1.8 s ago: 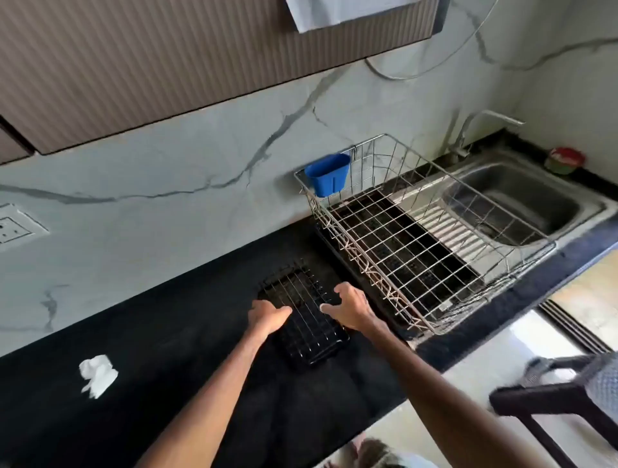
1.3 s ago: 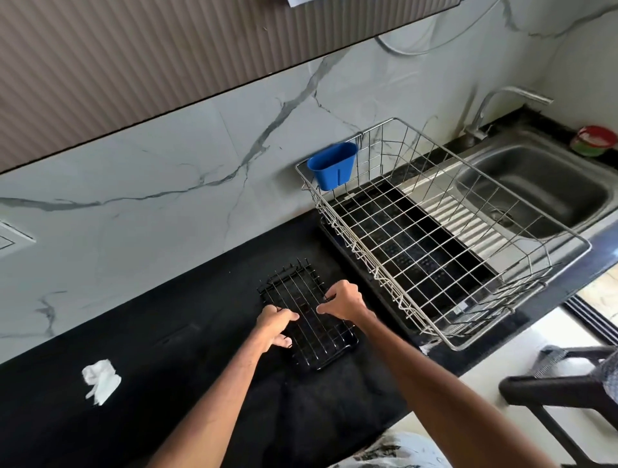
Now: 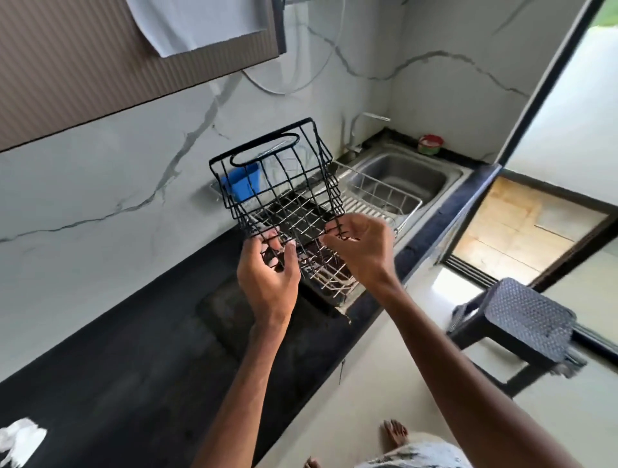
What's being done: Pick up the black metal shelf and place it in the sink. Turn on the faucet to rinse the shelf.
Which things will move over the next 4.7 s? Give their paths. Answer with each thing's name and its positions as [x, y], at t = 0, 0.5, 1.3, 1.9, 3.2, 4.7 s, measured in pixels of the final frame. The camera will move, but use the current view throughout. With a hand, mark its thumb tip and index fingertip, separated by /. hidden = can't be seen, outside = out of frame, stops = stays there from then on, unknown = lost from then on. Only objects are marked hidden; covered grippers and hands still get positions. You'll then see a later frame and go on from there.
black wire basket shelf: [283, 201] [416, 149] [446, 111] [427, 106] [387, 128] [379, 167]
left hand: [288, 246]/[275, 244] [409, 193]/[400, 192] [442, 142]/[436, 143] [428, 126]/[423, 127] [391, 146]/[391, 147] [356, 150]/[348, 148]
right hand: [322, 235]/[330, 227] [439, 189]/[453, 180] [467, 136]/[478, 123] [444, 123]/[452, 114] [400, 130]/[393, 121] [385, 170]/[386, 164]

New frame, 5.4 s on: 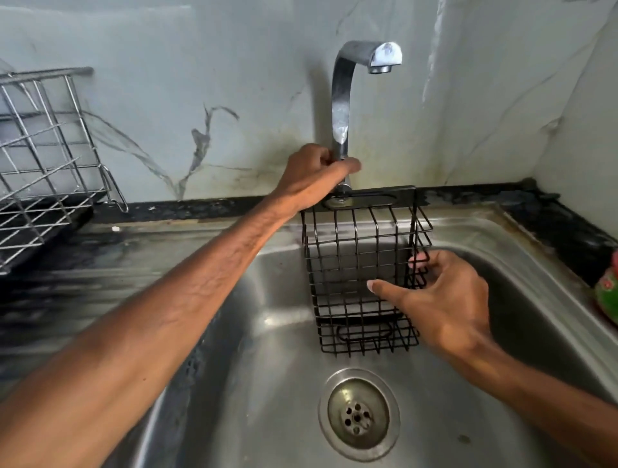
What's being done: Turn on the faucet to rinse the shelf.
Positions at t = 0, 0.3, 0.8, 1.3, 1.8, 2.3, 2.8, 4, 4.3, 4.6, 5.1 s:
black wire basket shelf: [365, 270] [358, 281] [359, 279] [354, 280] [348, 292] [359, 303] [351, 296] [360, 281] [354, 288] [352, 284] [324, 300]
left hand: [357, 165]/[340, 176] [342, 166]/[336, 170] [321, 190]/[326, 187] [331, 181]/[321, 193] [323, 205]/[323, 227] [337, 211]/[357, 223] [316, 179]/[329, 197] [364, 265]/[345, 213] [352, 272]/[333, 200] [349, 265]/[321, 214] [325, 221]/[300, 221]
right hand: [373, 281]/[413, 258] [364, 287]/[408, 262] [369, 285]/[413, 261] [364, 290]/[408, 246] [367, 295]/[401, 232] [398, 266]/[421, 197] [365, 255]/[375, 199] [378, 188]/[379, 190] [296, 228]/[309, 195] [382, 189]/[379, 188] [303, 214]/[308, 174]

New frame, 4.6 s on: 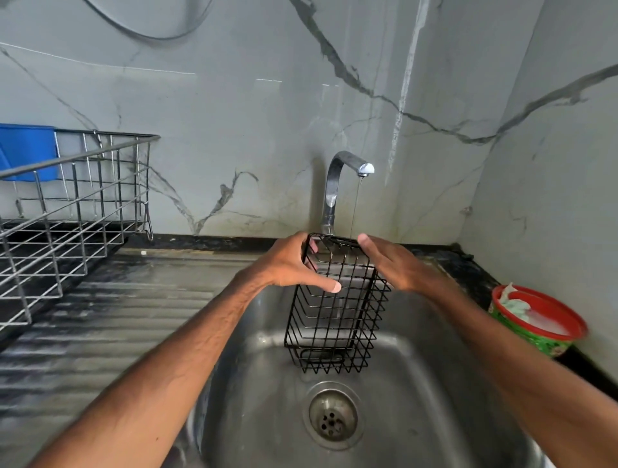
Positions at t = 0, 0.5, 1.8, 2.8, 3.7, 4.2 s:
black wire basket shelf: [337, 304] [317, 314] [339, 312] [332, 304] [322, 288] [329, 284]
left hand: [337, 289]/[317, 254] [321, 258]/[303, 257] [326, 280]/[294, 272] [336, 267]/[325, 260] [329, 243]/[310, 222] [321, 221]/[317, 221]
right hand: [361, 239]/[357, 239] [315, 249]/[315, 226] [342, 264]/[355, 262] [346, 229]/[335, 228] [345, 222]/[332, 214] [318, 208]/[315, 235]

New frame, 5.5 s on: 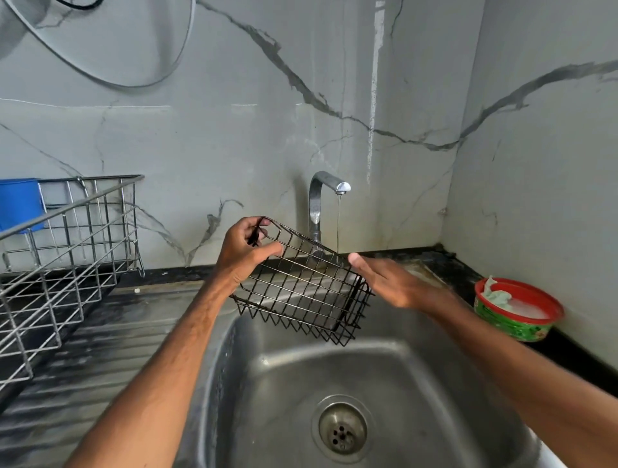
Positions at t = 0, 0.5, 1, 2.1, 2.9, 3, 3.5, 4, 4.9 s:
black wire basket shelf: [302, 284] [292, 277] [314, 282] [326, 319] [325, 311] [320, 312] [324, 317] [312, 310] [332, 305]
left hand: [283, 247]/[271, 224] [268, 242]/[258, 223] [277, 265]/[261, 248] [327, 272]/[310, 255] [330, 261]/[312, 246] [330, 255]/[307, 244] [329, 241]/[307, 255] [321, 241]/[299, 244] [321, 267]/[297, 271]
right hand: [354, 256]/[350, 255] [351, 258]/[346, 254] [338, 264]/[365, 245] [308, 272]/[315, 231] [331, 234]/[318, 234] [346, 235]/[338, 246] [330, 237]/[319, 231] [345, 222]/[327, 229] [340, 270]/[340, 263]

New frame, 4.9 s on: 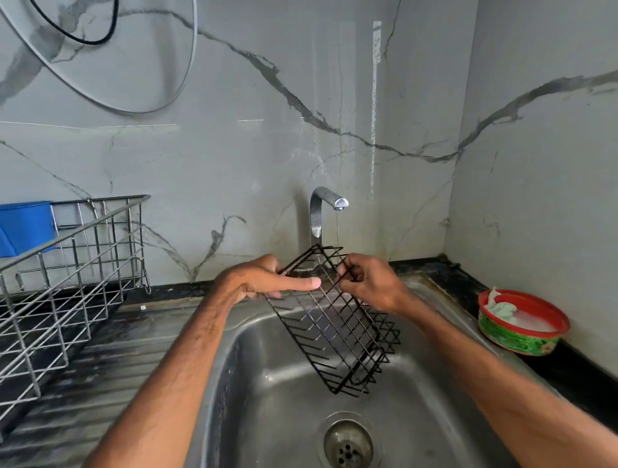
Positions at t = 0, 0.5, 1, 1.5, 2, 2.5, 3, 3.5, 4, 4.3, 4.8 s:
black wire basket shelf: [333, 320] [327, 319] [338, 321] [331, 322] [309, 308] [307, 307] [301, 304] [313, 319] [335, 343] [350, 337] [353, 339]
left hand: [320, 283]/[299, 286] [324, 271]/[310, 268] [334, 278]/[318, 262] [338, 278]/[317, 249] [308, 267]/[284, 235] [297, 268]/[278, 235] [281, 259]/[268, 238] [287, 263]/[276, 273] [303, 276]/[298, 267] [315, 267]/[294, 266] [308, 287]/[304, 293]
right hand: [341, 285]/[341, 278] [330, 291]/[331, 278] [350, 289]/[346, 276] [327, 244]/[320, 236] [349, 257]/[343, 259] [356, 265]/[345, 276] [351, 264]/[343, 270] [340, 279]/[362, 307] [336, 301]/[343, 309] [351, 293]/[362, 307] [351, 295]/[354, 303]

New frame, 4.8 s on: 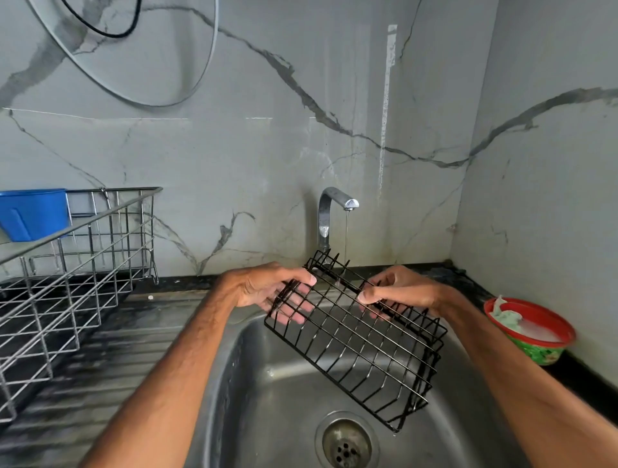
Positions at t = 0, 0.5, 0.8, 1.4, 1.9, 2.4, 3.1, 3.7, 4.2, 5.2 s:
black wire basket shelf: [358, 339] [359, 302] [373, 291] [368, 292] [361, 288] [359, 291] [361, 290] [331, 297] [327, 299] [330, 317]
left hand: [316, 285]/[310, 291] [309, 259]/[305, 283] [323, 253]/[317, 281] [322, 256]/[317, 283] [317, 260]/[311, 283] [315, 264]/[311, 288] [315, 257]/[315, 286] [288, 270]/[288, 293] [284, 274]/[279, 291] [300, 276]/[288, 287]
right hand: [359, 295]/[360, 303] [366, 259]/[373, 254] [341, 254]/[352, 248] [327, 247]/[331, 250] [352, 261]/[353, 253] [324, 264]/[333, 251] [309, 247]/[315, 248] [325, 260]/[337, 255] [351, 263]/[356, 256] [384, 305]/[389, 313]

